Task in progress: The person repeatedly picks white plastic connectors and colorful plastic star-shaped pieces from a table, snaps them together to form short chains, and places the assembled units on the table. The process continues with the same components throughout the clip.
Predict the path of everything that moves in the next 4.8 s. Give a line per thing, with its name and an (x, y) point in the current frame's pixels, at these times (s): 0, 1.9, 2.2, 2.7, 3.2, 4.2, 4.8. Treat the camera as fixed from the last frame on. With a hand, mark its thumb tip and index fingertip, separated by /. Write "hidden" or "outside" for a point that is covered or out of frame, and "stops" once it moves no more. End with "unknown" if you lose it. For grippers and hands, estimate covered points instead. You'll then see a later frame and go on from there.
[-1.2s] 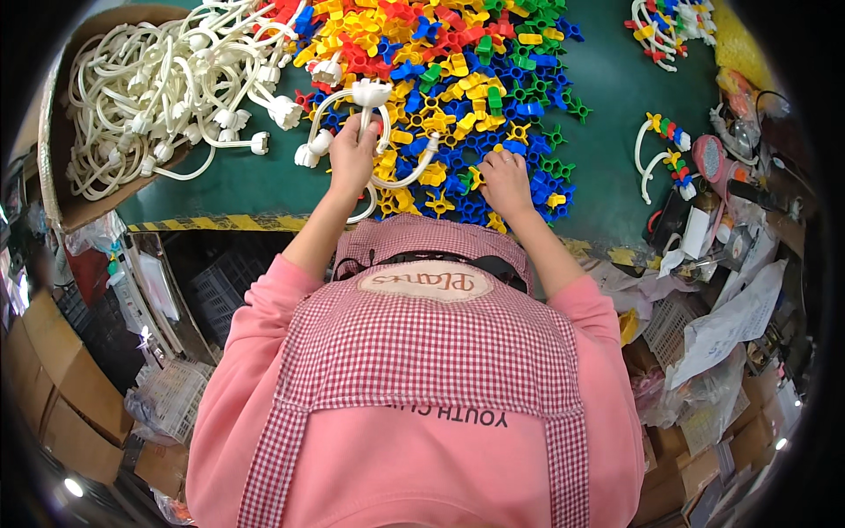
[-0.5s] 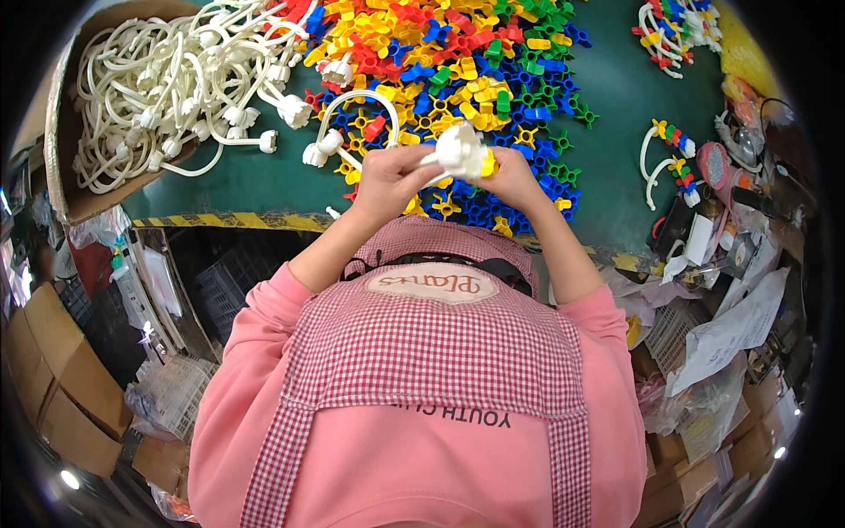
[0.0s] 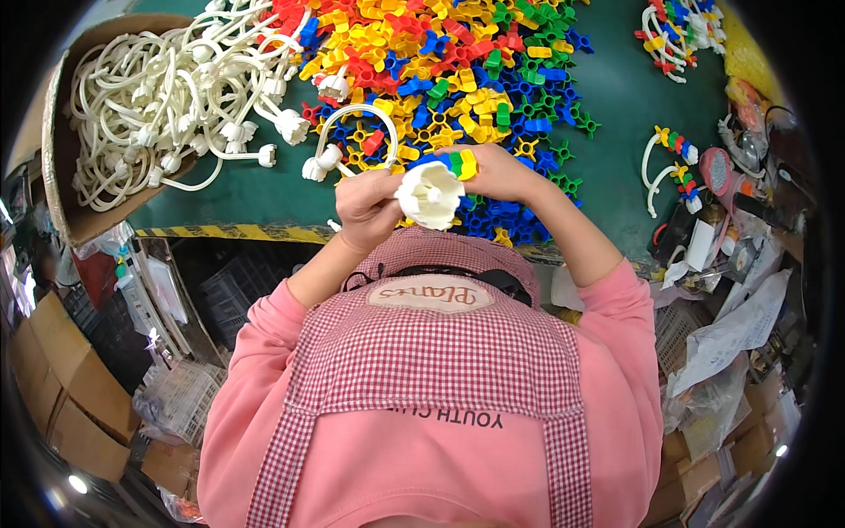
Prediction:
white plastic connector: (416, 194) (414, 165) (660, 168) stops
white plastic connector: (354, 108) (354, 108) (354, 108) (367, 120) (388, 129) (452, 157) (398, 124)
yellow star piece: (467, 164) (484, 207) (663, 137) hidden hidden hidden hidden
green star piece: (456, 164) (469, 213) (673, 140) hidden hidden hidden hidden
blue star piece: (442, 161) (453, 216) (682, 146) hidden hidden hidden hidden
red star piece: hidden (500, 192) (652, 164) hidden hidden hidden hidden
yellow star piece: hidden hidden (528, 150) (526, 151) (533, 148) (513, 178) (474, 156)
blue star piece: hidden hidden hidden hidden hidden (497, 168) (454, 161)
green star piece: hidden hidden hidden hidden hidden (481, 165) (421, 173)
left hand: (414, 195)/(415, 181) (422, 138)/(439, 137) (394, 137)/(365, 106) (341, 133)/(336, 124) (373, 136)/(371, 106) (442, 154)/(447, 145) (382, 132)/(398, 132)
right hand: (449, 192)/(439, 157) (505, 174)/(501, 173) (662, 198)/(655, 192) (527, 155)/(532, 138) (537, 147)/(538, 135) (493, 176)/(494, 152) (478, 143)/(472, 118)

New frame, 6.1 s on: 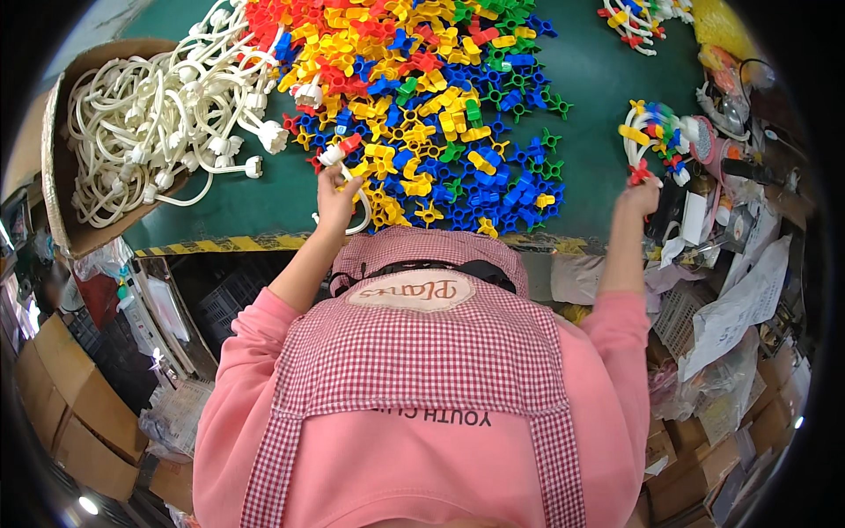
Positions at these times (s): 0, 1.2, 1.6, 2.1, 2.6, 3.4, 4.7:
white plastic connector: (634, 143) (622, 124) (622, 124) (622, 124) (622, 124) hidden hidden
white plastic connector: (359, 194) (395, 166) (398, 190) (321, 145) (347, 133) (641, 135) hidden
yellow star piece: (634, 135) (613, 124) (613, 124) (613, 124) (613, 124) hidden hidden
red star piece: (639, 172) (617, 145) (617, 145) (617, 145) (617, 145) hidden hidden
yellow star piece: hidden (471, 154) (437, 161) (358, 156) (377, 167) (623, 132) hidden
blue star piece: hidden (488, 153) (452, 157) (376, 149) (397, 166) hidden hidden
green star piece: hidden (503, 156) (468, 155) (389, 138) (413, 158) hidden hidden
red star piece: hidden hidden hidden (428, 64) (428, 147) (635, 155) hidden
left hand: (369, 178)/(349, 169) (405, 172)/(406, 159) (401, 198)/(405, 182) (328, 155)/(334, 141) (331, 133)/(358, 132) (366, 136)/(376, 128) (275, 110)/(264, 99)
right hand: (643, 166)/(638, 164) (479, 168)/(482, 158) (440, 183)/(433, 156) (422, 65)/(434, 54) (421, 155)/(422, 149) (637, 149)/(643, 170) (450, 106)/(449, 94)

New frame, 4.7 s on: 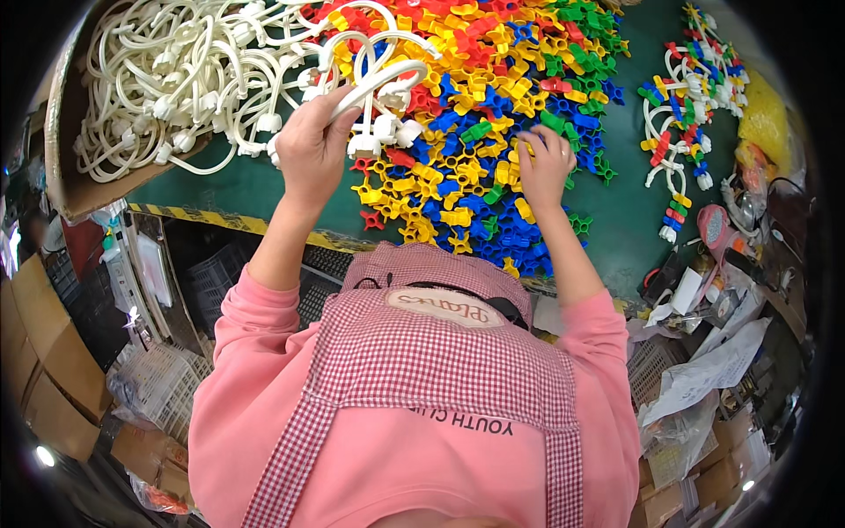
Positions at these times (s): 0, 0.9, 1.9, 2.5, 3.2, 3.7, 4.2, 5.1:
white plastic connector: (376, 79) (395, 164) (409, 151) (425, 178) (458, 133) (678, 174) hidden hidden
white plastic connector: hidden hidden hidden hidden hidden hidden (392, 76) (394, 124)
bunch of white connectors: (357, 73) (359, 92) (359, 92) (359, 92) (359, 92) (357, 74) (368, 99) (343, 87)
red star piece: hidden (523, 158) (521, 152) (495, 202) (504, 196) (684, 177) hidden hidden
blue star piece: hidden hidden (513, 146) (481, 209) (487, 198) hidden hidden hidden
yellow star piece: hidden hidden (501, 149) (463, 214) (469, 197) hidden hidden hidden
green star piece: hidden hidden hidden hidden (514, 183) (682, 192) hidden hidden
green star piece: hidden hidden hidden hidden hidden hidden (591, 132) (562, 158)
left hand: (360, 108)/(350, 91) (405, 152)/(398, 150) (421, 150)/(425, 144) (436, 182)/(441, 175) (471, 142)/(485, 149) (370, 76)/(348, 58) (374, 119)/(359, 114) (380, 139)/(384, 111)
right hand: (512, 145)/(516, 133) (519, 162)/(521, 142) (503, 157)/(518, 133) (490, 172)/(489, 144) (520, 182)/(517, 168) (666, 188)/(666, 186) (578, 139)/(596, 122) (542, 121)/(535, 97)

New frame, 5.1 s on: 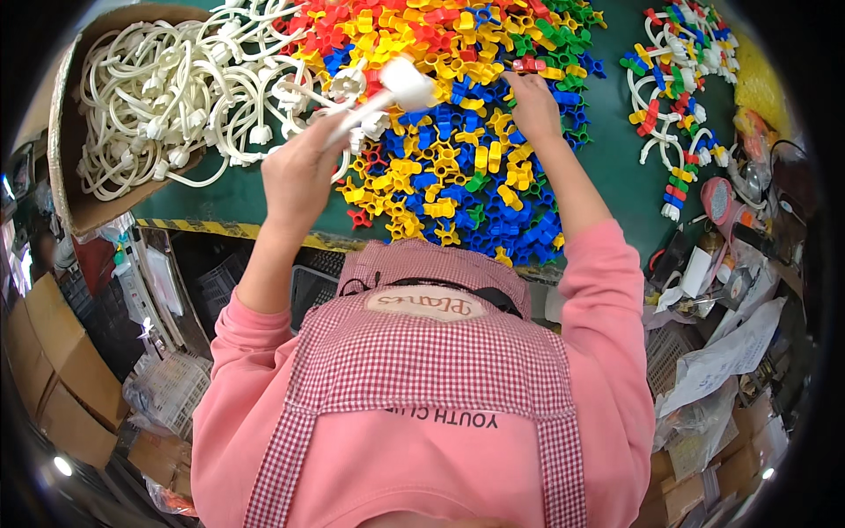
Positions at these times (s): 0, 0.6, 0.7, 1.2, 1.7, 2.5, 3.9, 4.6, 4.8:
white plastic connector: (350, 123) (422, 148) (433, 154) (415, 115) (421, 141) (661, 144) hidden hidden hidden
white plastic connector: hidden (338, 168) (338, 168) (338, 168) (338, 168) (319, 139) (382, 118) (438, 121) (425, 125)
green star piece: (539, 137) (509, 164) (503, 159) (464, 129) (471, 174) hidden hidden hidden hidden
yellow star piece: hidden (490, 162) (483, 162) (449, 132) (453, 172) hidden hidden hidden hidden
blue star piece: hidden (472, 155) (469, 162) (431, 138) (434, 176) hidden hidden hidden hidden
red star piece: hidden hidden hidden (529, 71) (485, 166) (656, 127) hidden hidden hidden
green star piece: hidden hidden hidden hidden hidden hidden (525, 83) (521, 174) (534, 176)
left hand: (338, 138)/(337, 112) (426, 154)/(425, 140) (436, 161)/(436, 148) (403, 119)/(410, 111) (409, 148)/(424, 140) (337, 164)/(335, 159) (360, 133)/(370, 125) (415, 126)/(422, 120) (409, 129)/(414, 121)
right hand: (521, 103)/(510, 80) (478, 173)/(479, 141) (478, 175)/(476, 135) (527, 78)/(538, 66) (482, 176)/(482, 161) (634, 146)/(638, 141) (534, 85)/(532, 72) (493, 186)/(496, 156) (501, 185)/(502, 154)

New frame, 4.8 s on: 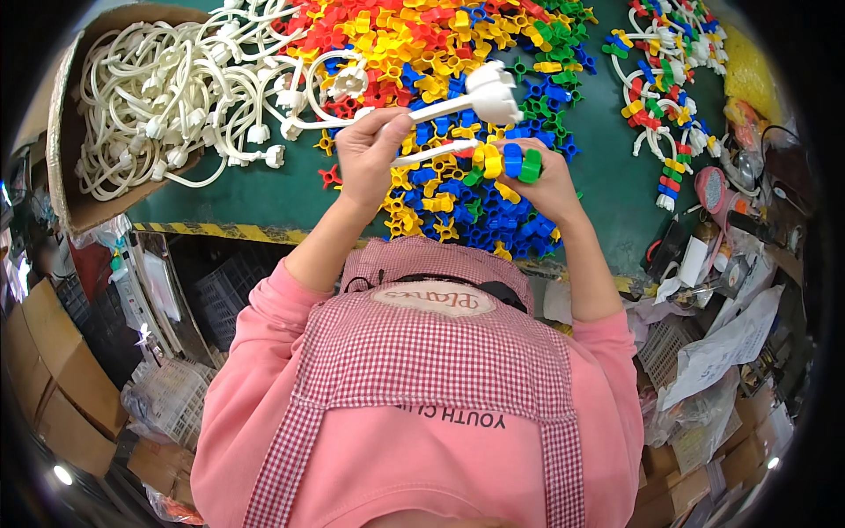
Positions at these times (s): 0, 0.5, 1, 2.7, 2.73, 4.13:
white plastic connector: (425, 115) (408, 147) (370, 141) hidden hidden hidden
yellow star piece: (490, 160) (448, 173) (413, 168) hidden hidden hidden
blue star piece: (512, 160) (464, 177) (426, 164) hidden hidden hidden
green star piece: (531, 166) (482, 178) hidden hidden hidden hidden
left hand: (410, 121)/(414, 114) (383, 151)/(395, 148) (352, 145)/(365, 145) (333, 162)/(354, 166) (333, 162)/(354, 166) (305, 94)/(310, 70)
right hand: (499, 177)/(499, 146) (465, 186)/(459, 149) (458, 162)/(463, 140) (459, 140)/(459, 127) (460, 140)/(461, 126) (514, 78)/(521, 66)

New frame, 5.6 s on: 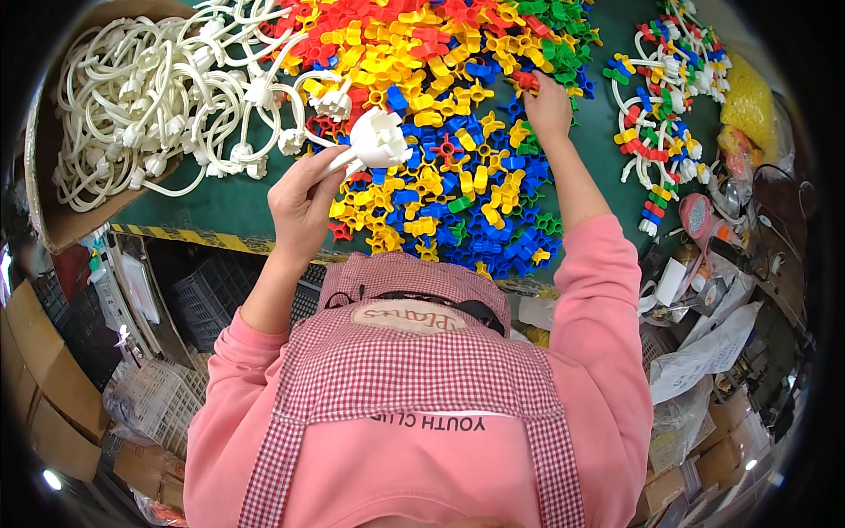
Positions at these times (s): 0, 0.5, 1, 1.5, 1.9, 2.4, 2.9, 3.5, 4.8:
white plastic connector: (343, 158) (350, 153) (360, 156) (418, 207) (450, 215) (426, 165) (447, 161) (656, 121) hidden
red star piece: (526, 82) (520, 84) (511, 121) (491, 185) (489, 188) (486, 192) (467, 212) hidden hidden
yellow star piece: hidden hidden (498, 113) (471, 172) (467, 181) (460, 196) (451, 215) hidden hidden
blue star piece: hidden hidden (485, 111) (456, 170) (451, 182) (442, 201) (436, 210) hidden hidden
green star piece: hidden hidden hidden hidden hidden (545, 163) (484, 193) (649, 134) hidden
left hand: (342, 170)/(341, 147) (350, 165)/(349, 140) (369, 165)/(364, 145) (418, 215)/(419, 198) (450, 224)/(456, 206) (441, 174)/(441, 156) (444, 179)/(461, 167) (381, 143)/(395, 134) (283, 88)/(272, 65)
right hand: (528, 87)/(533, 73) (524, 93)/(521, 78) (485, 128)/(496, 117) (464, 201)/(468, 173) (464, 212)/(477, 199) (543, 170)/(554, 161) (489, 194)/(486, 178) (638, 124)/(669, 124) (487, 159)/(493, 131)

